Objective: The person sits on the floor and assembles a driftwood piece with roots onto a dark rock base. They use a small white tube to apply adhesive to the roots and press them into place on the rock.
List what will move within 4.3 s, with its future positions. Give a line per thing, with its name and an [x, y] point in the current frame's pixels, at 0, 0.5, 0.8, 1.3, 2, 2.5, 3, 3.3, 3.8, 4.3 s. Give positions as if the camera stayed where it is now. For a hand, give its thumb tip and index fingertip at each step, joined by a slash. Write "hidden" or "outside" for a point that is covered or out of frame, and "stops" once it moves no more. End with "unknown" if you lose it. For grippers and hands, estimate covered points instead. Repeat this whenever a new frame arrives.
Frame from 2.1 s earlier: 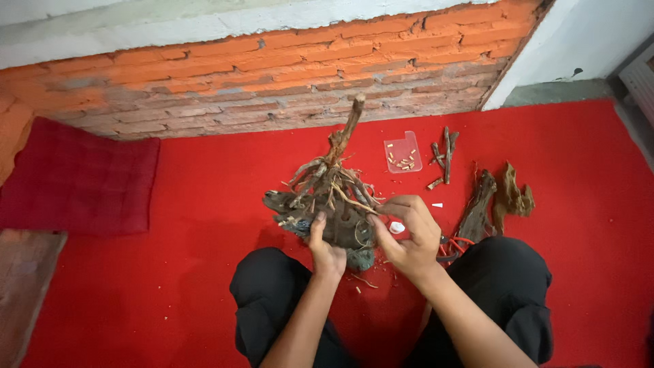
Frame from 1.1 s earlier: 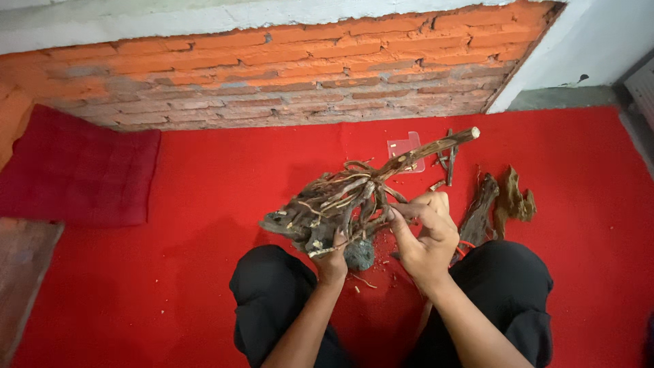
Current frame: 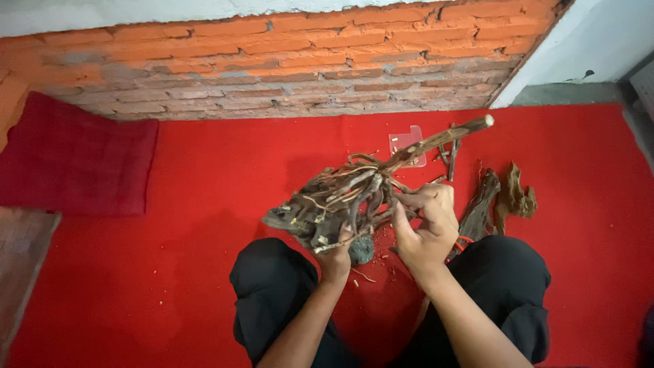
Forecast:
driftwood root tree on dark base: [342, 198] [329, 196] [324, 194] [324, 192] [318, 190] [328, 191] [336, 192] [340, 192] [335, 191] [328, 191]
left hand: [348, 234]/[340, 231] [336, 228]/[326, 222] [324, 215]/[321, 204] [325, 214]/[323, 203] [310, 205]/[318, 198] [313, 202]/[332, 197] [320, 205]/[339, 197] [324, 204]/[341, 196] [319, 199]/[338, 193] [316, 204]/[328, 197]
right hand: [395, 203]/[399, 201] [376, 217]/[401, 194] [384, 220]/[400, 199] [383, 212]/[383, 207] [410, 182]/[408, 176] [408, 183]/[408, 178] [411, 184]/[411, 178] [409, 185]/[407, 179] stops

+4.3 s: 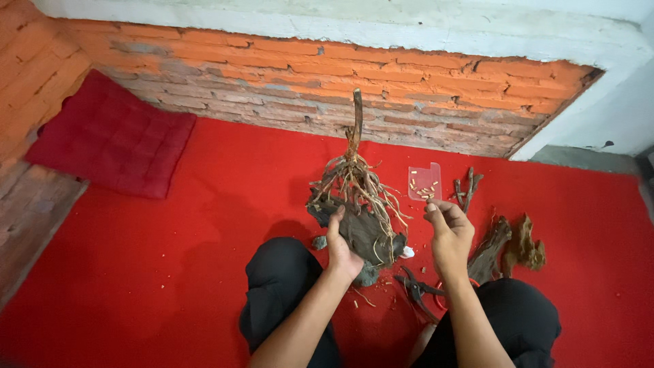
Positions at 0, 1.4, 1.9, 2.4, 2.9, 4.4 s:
driftwood root tree on dark base: [355, 204] [353, 202] [357, 202] [354, 202] [337, 202] [357, 205]
left hand: [342, 215]/[353, 210] [346, 216]/[324, 222] [351, 212]/[344, 215] [342, 211]/[349, 212] [314, 206]/[334, 206] [344, 196]/[365, 208]
right hand: [430, 211]/[430, 206] [420, 212]/[422, 205] [407, 218]/[408, 212] [418, 214]/[414, 209] [403, 219]/[402, 212] [385, 238]/[378, 230]

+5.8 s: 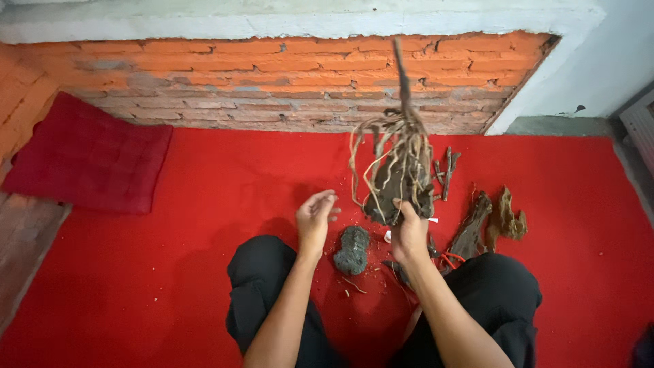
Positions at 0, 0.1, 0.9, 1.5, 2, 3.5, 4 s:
driftwood root tree on dark base: [399, 167] [393, 169] [357, 187] [365, 181] [365, 182] [359, 190] [356, 196]
left hand: [332, 200]/[332, 196] [326, 198]/[329, 195] [301, 191]/[305, 189] [309, 193]/[310, 189] [313, 197]/[313, 190] [308, 198]/[313, 197] [310, 197]/[321, 195]
right hand: [396, 198]/[403, 192] [389, 201]/[397, 193] [366, 225]/[370, 217] [370, 222]/[380, 199] [375, 220]/[382, 208] [383, 219]/[376, 215] [387, 225]/[382, 222]

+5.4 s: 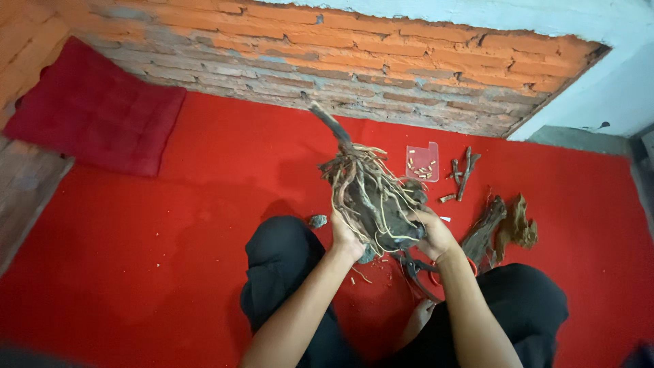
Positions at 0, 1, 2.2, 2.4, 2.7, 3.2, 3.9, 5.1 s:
driftwood root tree on dark base: [371, 194] [359, 184] [358, 185] [359, 183] [359, 184] [358, 181] [353, 176] [350, 178]
left hand: [345, 189]/[361, 184] [330, 189]/[344, 177] [332, 184]/[351, 180] [333, 189]/[349, 183] [340, 200]/[343, 191] [343, 197]/[342, 187] [348, 197]/[343, 187] [342, 199]/[339, 187]
right hand: [404, 224]/[400, 214] [360, 238]/[361, 218] [371, 223]/[368, 220] [370, 223]/[369, 221] [374, 224]/[372, 215] [360, 221]/[373, 212] [347, 208]/[361, 184] [349, 211]/[366, 196]

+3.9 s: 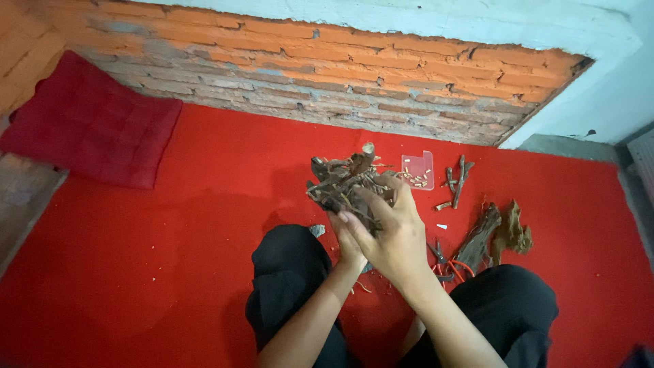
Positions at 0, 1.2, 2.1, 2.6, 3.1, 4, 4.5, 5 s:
driftwood root tree on dark base: [349, 185] [347, 187] [360, 196] [372, 191] [381, 199] [374, 203] [356, 189] [356, 192]
left hand: [344, 206]/[339, 196] [339, 208]/[335, 196] [338, 207]/[348, 194] [344, 204]/[352, 194] [359, 202]/[350, 189] [358, 217]/[366, 206] [338, 202]/[343, 198] [347, 200]/[345, 196]
right hand: [345, 217]/[358, 193] [347, 220]/[363, 205] [410, 228]/[403, 211] [406, 223]/[407, 214] [407, 229]/[407, 213] [411, 222]/[404, 224] [435, 205]/[439, 197] [383, 186]/[382, 182]

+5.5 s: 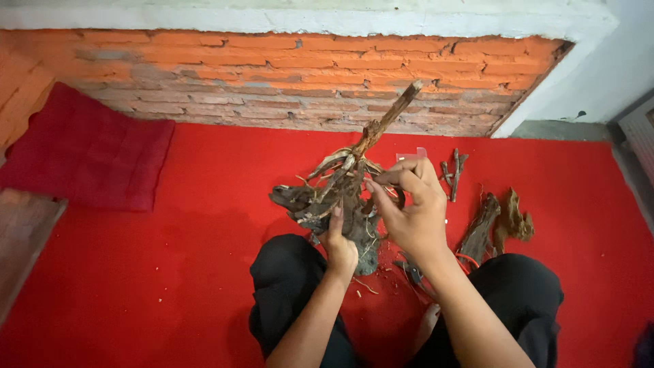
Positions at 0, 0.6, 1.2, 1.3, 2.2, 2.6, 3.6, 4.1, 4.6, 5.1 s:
driftwood root tree on dark base: [337, 194] [337, 193] [336, 193] [335, 194] [336, 192] [336, 192] [344, 191] [352, 195] [355, 193] [357, 193]
left hand: [341, 213]/[329, 206] [353, 221]/[334, 215] [351, 222]/[323, 219] [346, 222]/[321, 220] [329, 217]/[325, 209] [329, 209]/[328, 201] [343, 212]/[339, 198] [345, 198]/[347, 200] [350, 207]/[338, 211] [357, 209]/[331, 214]
right hand: [371, 186]/[377, 185] [382, 196]/[386, 200] [378, 185]/[383, 187] [375, 183]/[383, 180] [395, 199]/[389, 191] [385, 199]/[385, 196] [372, 204]/[375, 196] [383, 197]/[391, 182] [393, 185]/[397, 177] [399, 177]/[402, 169]

